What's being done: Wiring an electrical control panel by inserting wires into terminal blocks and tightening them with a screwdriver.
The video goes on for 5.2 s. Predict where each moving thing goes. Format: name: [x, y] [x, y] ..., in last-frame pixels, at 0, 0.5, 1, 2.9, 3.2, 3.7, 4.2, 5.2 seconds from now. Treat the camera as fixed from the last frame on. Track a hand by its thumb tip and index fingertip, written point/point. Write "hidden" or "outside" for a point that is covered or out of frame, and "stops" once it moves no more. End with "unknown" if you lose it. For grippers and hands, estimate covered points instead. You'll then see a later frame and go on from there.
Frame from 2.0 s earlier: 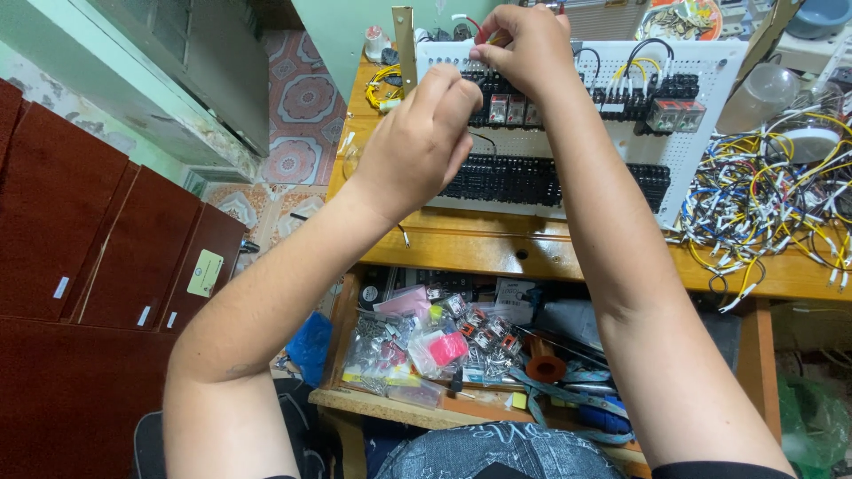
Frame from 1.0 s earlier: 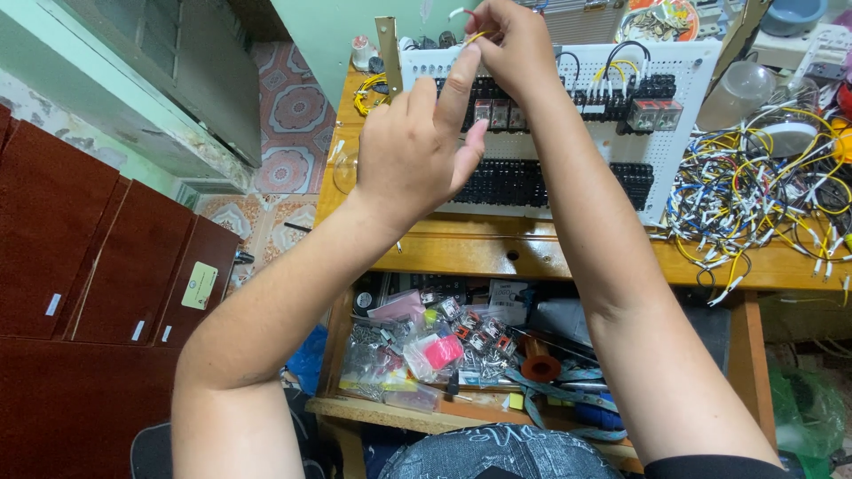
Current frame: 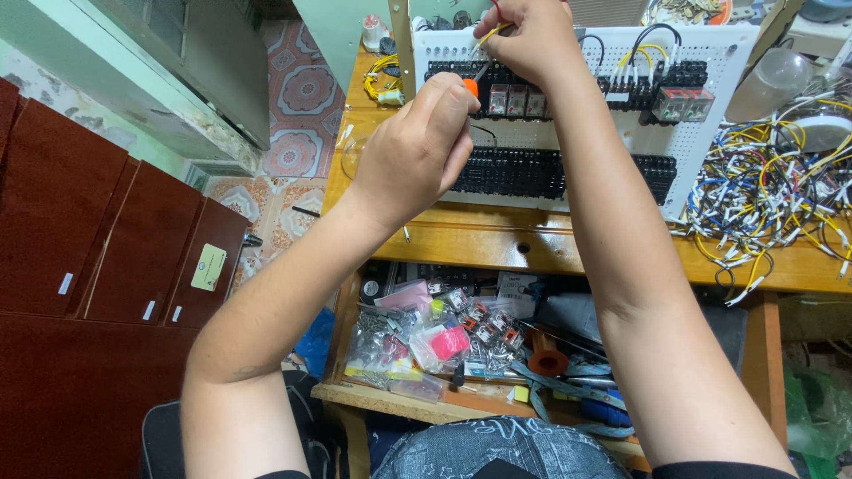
orange and blue screwdriver: [471, 88] [483, 82] [475, 66] [450, 96] [398, 165] [499, 109] hidden hidden
left hand: [463, 130]/[469, 106] [477, 120]/[497, 90] [485, 81]/[476, 6] [444, 130]/[439, 92] [374, 189]/[339, 168] [491, 134]/[474, 118] [557, 127]/[569, 126] [573, 112]/[594, 77]
right hand: [492, 42]/[478, 38] [496, 40]/[479, 38] [491, 40]/[484, 34] outside outside [619, 64]/[615, 50] [548, 46]/[559, 48] [552, 41]/[557, 38]

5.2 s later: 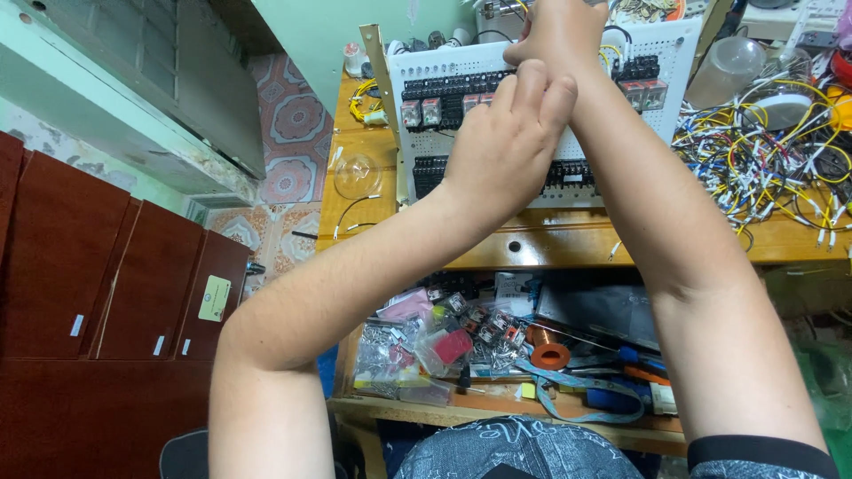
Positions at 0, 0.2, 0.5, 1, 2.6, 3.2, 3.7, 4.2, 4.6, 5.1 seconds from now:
orange and blue screwdriver: hidden [534, 97] hidden hidden [532, 85] [518, 88] [507, 91] hidden hidden hidden
short black jumper wire: [503, 32] [529, 14] hidden hidden hidden hidden hidden hidden hidden hidden
left hand: [544, 114]/[559, 80] [568, 111]/[548, 96] [536, 106]/[564, 60] [520, 120]/[526, 102] [552, 92]/[544, 78] [544, 98]/[520, 84] [534, 97]/[514, 102] [567, 89]/[566, 105] [547, 80]/[577, 28] [564, 86]/[615, 24]
right hand: [523, 50]/[528, 48] [532, 21]/[539, 27] outside/[747, 34] [815, 79]/[833, 74] [548, 77]/[534, 68] [517, 58]/[537, 38] [521, 63]/[532, 41] [524, 65]/[534, 45] [547, 38]/[536, 39] [539, 45]/[537, 29]

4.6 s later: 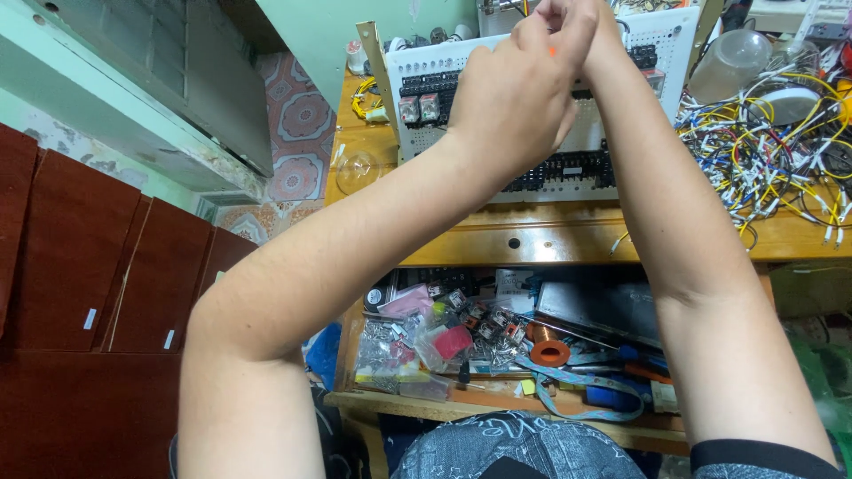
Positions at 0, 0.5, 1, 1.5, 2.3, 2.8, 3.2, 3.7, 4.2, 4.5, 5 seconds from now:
orange and blue screwdriver: hidden hidden hidden hidden hidden hidden hidden hidden [531, 95] [543, 102] [562, 114]
long yellow and black wire bunch: [526, 9] [527, 4] [544, 11] [543, 11] [539, 23] [536, 19] [531, 10] [553, 13] [555, 31] [555, 34] [555, 42]
left hand: [542, 70]/[570, 16] [559, 77]/[608, 11] [519, 78]/[535, 57] [523, 88]/[524, 77] [519, 92]/[530, 68] [569, 84]/[556, 63] [558, 67]/[545, 51] [528, 72]/[552, 9] [533, 96]/[533, 83] [534, 99]/[547, 91] [561, 123]/[572, 121]
right hand: [546, 29]/[535, 30] [538, 36]/[536, 20] [544, 22]/[543, 17] [534, 45]/[533, 28] [529, 48]/[528, 25] [535, 46]/[530, 30] [536, 35]/[527, 26] [546, 21]/[553, 10] [548, 33]/[547, 30] stops

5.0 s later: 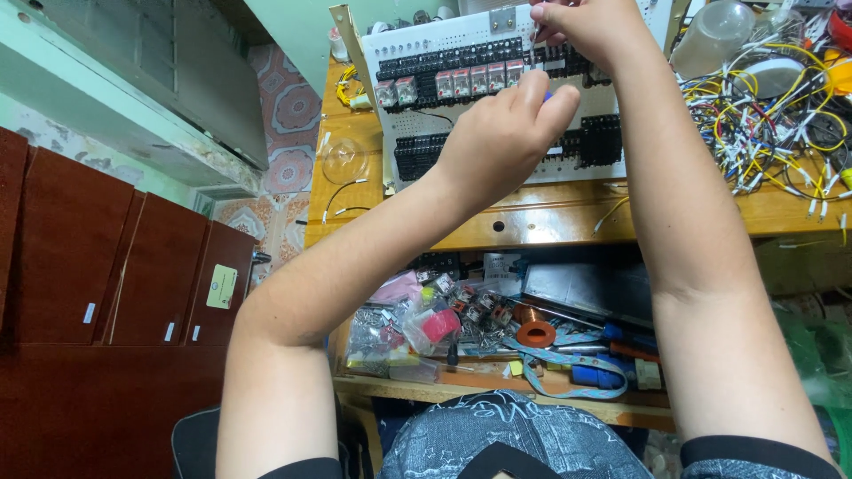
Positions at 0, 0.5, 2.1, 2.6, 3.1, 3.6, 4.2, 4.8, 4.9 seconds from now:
orange and blue screwdriver: [546, 93] [546, 84] [486, 141] [531, 65] [581, 105] [572, 94] [561, 79] [562, 81] [570, 83]
long yellow and black wire bunch: [539, 20] [556, 4] hidden hidden hidden hidden hidden hidden hidden
looped yellow and black jumper wires: hidden hidden [577, 11] [569, 30] [565, 30] [565, 24] [564, 17] [557, 23] [558, 22]
left hand: [545, 103]/[556, 101] [583, 105]/[562, 83] [484, 162]/[467, 137] [528, 84]/[526, 73] [580, 111]/[599, 106] [586, 75]/[623, 55] [576, 91]/[598, 105] [564, 98]/[585, 80] [567, 98]/[587, 85]
right hand: [532, 12]/[529, 10] outside [581, 25]/outside [559, 46]/[551, 46] [550, 43]/[550, 41] [558, 45]/[550, 36] [563, 36]/[562, 14] [563, 32]/[555, 24] [564, 32]/[553, 24]

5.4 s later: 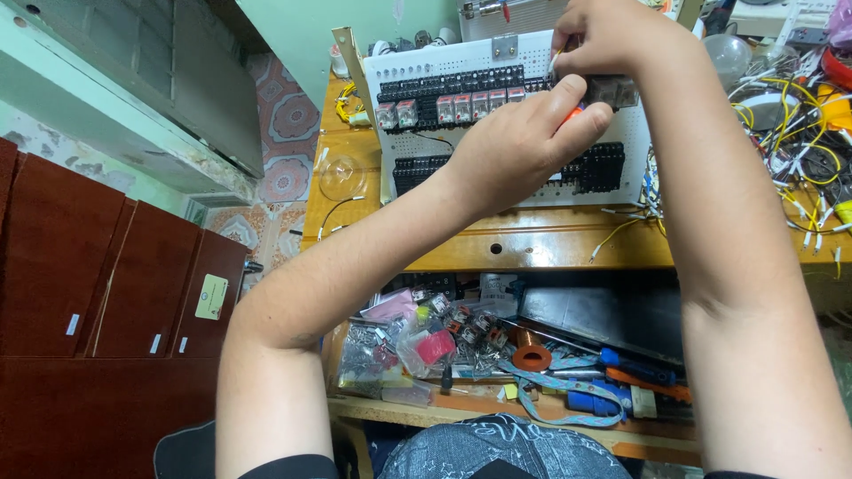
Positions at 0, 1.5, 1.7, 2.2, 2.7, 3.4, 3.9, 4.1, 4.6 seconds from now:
orange and blue screwdriver: [574, 114] hidden hidden [549, 116] [548, 125] [561, 123] [569, 121] [563, 100] hidden
looped yellow and black jumper wires: [559, 53] [561, 53] [560, 50] [566, 33] [580, 37] [565, 47] [567, 42] [570, 35] [573, 35]
left hand: [570, 128]/[593, 112] [595, 107]/[607, 126] [607, 121]/[649, 78] [565, 152]/[610, 109] [557, 130]/[563, 112] [591, 128]/[600, 133] [580, 141]/[606, 151] [597, 133]/[623, 107] [549, 112]/[565, 107]
right hand: [563, 65]/[559, 61] [560, 65]/[552, 59] [555, 62]/[552, 56] [563, 37]/[560, 35] [567, 60]/[570, 39] [552, 72]/[559, 44] [554, 68]/[561, 42] [558, 54]/[563, 34] [562, 47]/[569, 39]

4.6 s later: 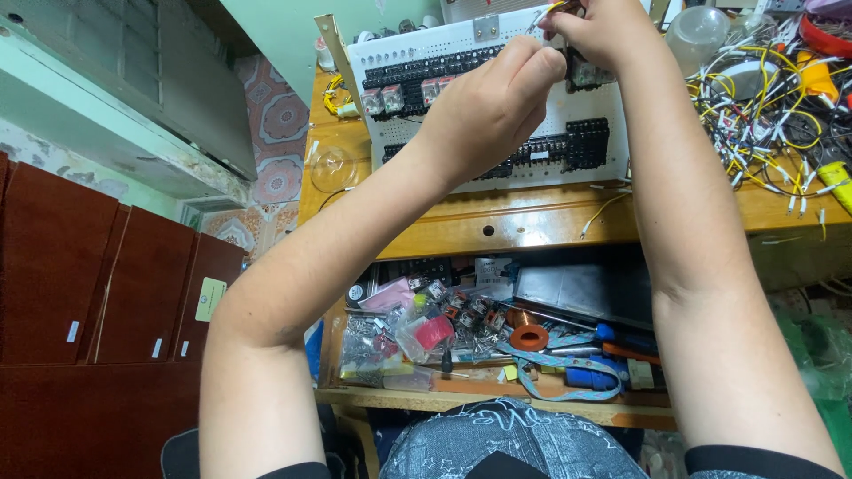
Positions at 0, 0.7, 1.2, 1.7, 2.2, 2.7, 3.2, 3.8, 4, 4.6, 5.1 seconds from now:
orange and blue screwdriver: hidden hidden hidden hidden hidden [570, 62] [564, 108] [555, 178] [455, 253] [402, 232] [558, 58]
looped yellow and black jumper wires: [556, 11] [548, 21] [556, 4] [565, 4] [567, 20] [566, 22] [572, 9] outside outside outside outside
left hand: [533, 82]/[548, 74] [580, 103]/[596, 111] [573, 80]/[623, 39] [551, 83]/[599, 48] [547, 76]/[566, 64] [571, 88]/[582, 77] [590, 57]/[612, 52] [566, 197]/[549, 173] [435, 243]/[443, 236] [378, 244]/[376, 221] [550, 75]/[557, 42]
right hand: [546, 23]/[552, 16] [535, 36]/[555, 34] [544, 31]/[543, 8] [567, 0]/[571, 9] [568, 35]/[568, 37] [567, 35]/[569, 35] unknown

